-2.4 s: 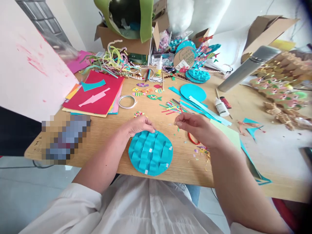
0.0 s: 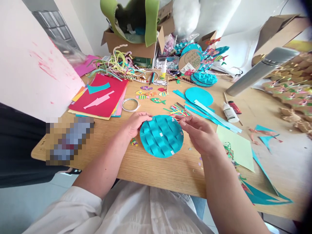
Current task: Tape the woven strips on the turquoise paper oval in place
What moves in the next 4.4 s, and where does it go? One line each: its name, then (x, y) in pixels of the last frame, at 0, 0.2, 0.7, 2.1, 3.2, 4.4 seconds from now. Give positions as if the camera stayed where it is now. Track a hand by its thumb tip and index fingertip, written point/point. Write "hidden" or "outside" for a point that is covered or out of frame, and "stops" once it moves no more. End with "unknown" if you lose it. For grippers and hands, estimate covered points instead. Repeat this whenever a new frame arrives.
turquoise woven paper oval: (162, 136) (161, 136) (163, 119) (160, 124) stops
left hand: (153, 120)/(153, 118) (153, 120)/(154, 117) (155, 110)/(158, 110) (159, 125)/(154, 112) stops
right hand: (179, 121)/(180, 124) (178, 125)/(179, 129) (182, 119)/(182, 121) (166, 127)/(164, 129) (168, 127)/(164, 131) (168, 127)/(164, 131)

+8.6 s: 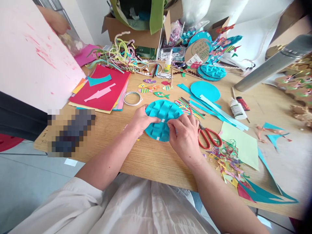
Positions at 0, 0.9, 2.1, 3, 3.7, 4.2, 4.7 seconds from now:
turquoise woven paper oval: (163, 121) (164, 122) (161, 119) (159, 114) (171, 103) (174, 102) (173, 101)
left hand: (163, 121)/(157, 110) (164, 122)/(158, 110) (163, 119)/(157, 107) (159, 114)/(154, 103) (163, 109)/(164, 107) (166, 123)/(170, 116) (167, 119)/(169, 115)
right hand: (171, 124)/(167, 127) (172, 123)/(167, 125) (251, 157)/(238, 150) (190, 110)/(189, 113) (190, 111)/(187, 113) (192, 109)/(189, 112) (193, 109)/(192, 111)

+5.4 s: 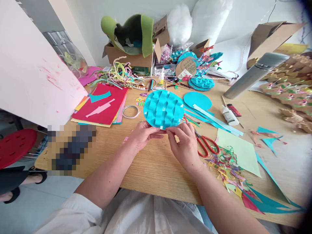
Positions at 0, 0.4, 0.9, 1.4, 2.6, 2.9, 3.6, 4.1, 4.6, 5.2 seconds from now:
right hand: (169, 131)/(166, 132) (167, 132)/(164, 133) (168, 132)/(164, 134) (168, 132)/(164, 135) (170, 131)/(165, 135) (169, 131)/(166, 134) (169, 131)/(165, 133) (225, 151)/(221, 152) (243, 161)/(236, 148) (184, 120)/(183, 122)

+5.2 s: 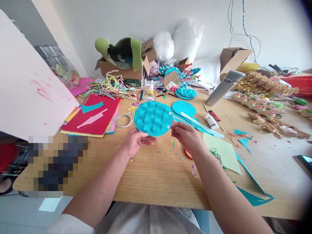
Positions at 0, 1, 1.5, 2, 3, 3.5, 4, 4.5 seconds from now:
turquoise woven paper oval: (153, 118) (150, 121) (144, 118) (147, 118) stops
left hand: (150, 134)/(153, 130) (160, 137)/(160, 133) (153, 132)/(154, 129) (156, 134)/(154, 127) (157, 135)/(156, 129) (157, 136)/(157, 130) (157, 136)/(156, 130) (157, 137)/(154, 128)
right hand: (172, 127)/(172, 128) (165, 131)/(164, 136) (163, 136)/(167, 127) (159, 138)/(157, 141) (160, 139)/(157, 143) (159, 137)/(157, 141) (158, 138)/(157, 141) (157, 138)/(157, 142)

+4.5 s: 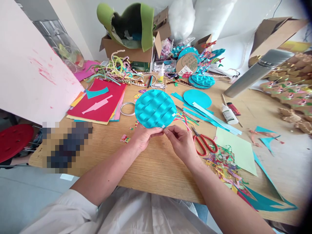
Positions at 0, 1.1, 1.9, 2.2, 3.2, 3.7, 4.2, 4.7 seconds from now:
right hand: (164, 130)/(163, 134) (163, 130)/(163, 135) (165, 128)/(164, 131) (168, 129)/(166, 131) (166, 131)/(163, 132) (177, 129)/(176, 131) (241, 162)/(238, 167) (241, 161)/(238, 165)

